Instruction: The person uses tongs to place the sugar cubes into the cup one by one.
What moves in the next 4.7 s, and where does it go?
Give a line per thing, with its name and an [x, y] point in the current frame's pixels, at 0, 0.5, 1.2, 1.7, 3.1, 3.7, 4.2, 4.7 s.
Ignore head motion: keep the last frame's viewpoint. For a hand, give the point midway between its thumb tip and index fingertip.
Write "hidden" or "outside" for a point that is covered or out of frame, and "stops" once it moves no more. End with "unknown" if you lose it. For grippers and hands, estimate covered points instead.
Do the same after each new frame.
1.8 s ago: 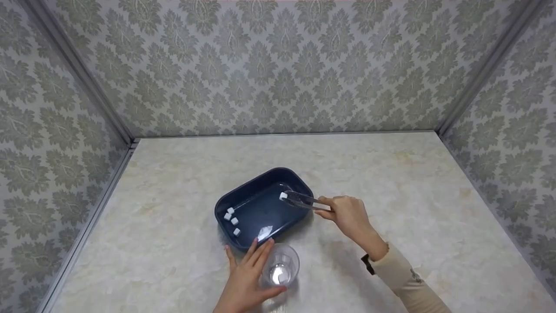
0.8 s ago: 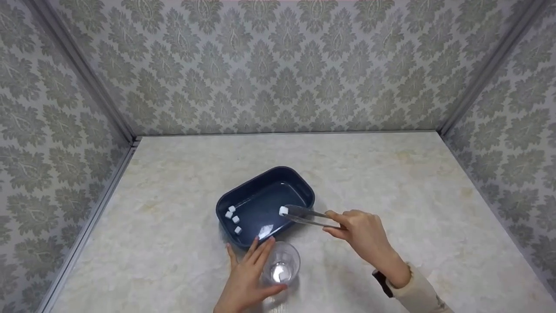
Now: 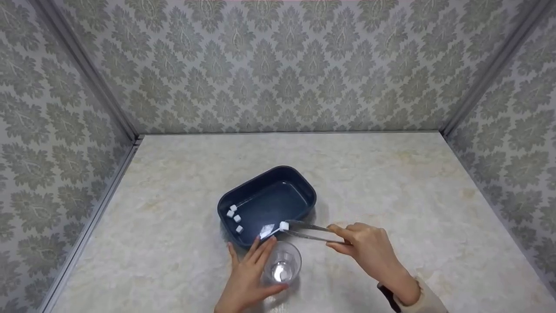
metal tongs: [314, 232] [315, 246] [315, 256] [314, 257] [313, 253] [315, 244] [314, 230] [308, 212]
white sugar cube: [284, 226] [284, 241] [284, 253] [283, 254] hidden hidden hidden hidden
right hand: [323, 236] [324, 249] [323, 259] [322, 259] [322, 255] [325, 248] [322, 234] [315, 215]

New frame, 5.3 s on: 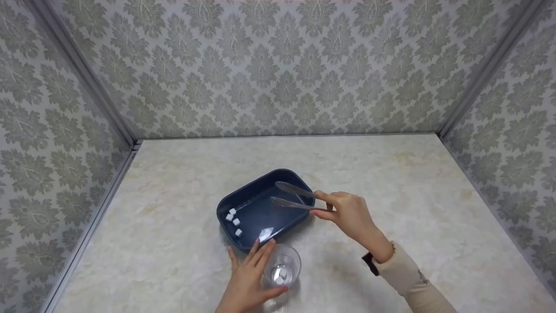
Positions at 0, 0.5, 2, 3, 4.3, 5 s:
metal tongs: [301, 198] [289, 196] [260, 217] [256, 227] [258, 225] [268, 218]
white sugar cube: [238, 232] [238, 232] [238, 232] [238, 232] [241, 227] [249, 220]
right hand: [307, 203] [292, 200] [266, 216] [261, 225] [264, 223] [271, 217]

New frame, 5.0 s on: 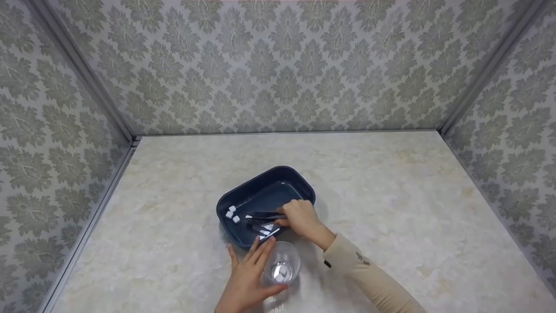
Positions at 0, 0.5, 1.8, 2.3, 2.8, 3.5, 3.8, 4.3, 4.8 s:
metal tongs: [268, 216] [283, 211] [307, 209] [311, 224] [310, 245] [307, 261] stops
white sugar cube: [248, 217] [263, 209] [281, 204] [281, 219] [280, 241] [277, 259] [278, 259] hidden hidden
right hand: [271, 214] [288, 211] [313, 214] [319, 229] [318, 249] [314, 262] stops

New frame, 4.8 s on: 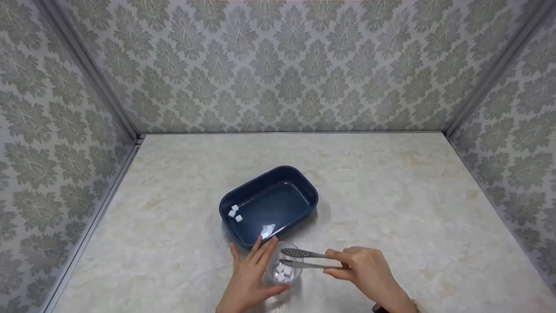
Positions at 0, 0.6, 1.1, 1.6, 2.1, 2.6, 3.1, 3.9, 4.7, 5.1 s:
metal tongs: [311, 260] [312, 257] [314, 249] [311, 237] [313, 229] [312, 223] [308, 216] [300, 205] [283, 200] [276, 201]
right hand: [318, 260] [319, 258] [320, 251] [318, 240] [318, 233] [316, 227] [312, 221] [303, 209] [287, 202] [279, 202]

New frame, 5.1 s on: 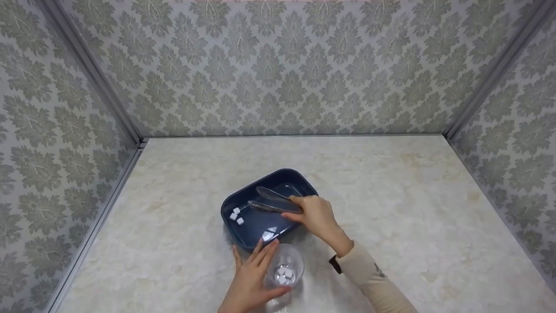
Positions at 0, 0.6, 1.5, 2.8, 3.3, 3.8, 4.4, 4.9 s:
metal tongs: [277, 203] [267, 206] [262, 210] [258, 217] [258, 217] [260, 217] [268, 212] [282, 205]
white sugar cube: [240, 221] [240, 221] [240, 221] [240, 221] [240, 220] [242, 220] [249, 214] [262, 205]
right hand: [280, 205] [269, 206] [266, 211] [262, 217] [263, 217] [264, 216] [272, 211] [287, 206]

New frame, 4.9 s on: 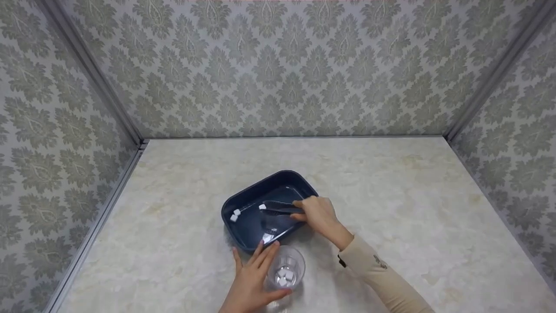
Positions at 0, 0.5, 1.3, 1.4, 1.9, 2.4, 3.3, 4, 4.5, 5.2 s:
metal tongs: [282, 207] [291, 206] [299, 210] [301, 212] [309, 226] [310, 244] [313, 256] [313, 257] [313, 254] [313, 239]
white sugar cube: [262, 207] [268, 203] [273, 204] [273, 206] [280, 219] [279, 238] [282, 251] hidden hidden hidden
right hand: [287, 208] [295, 207] [306, 214] [307, 216] [317, 231] [318, 247] [320, 259] [320, 259] [321, 256] [319, 242]

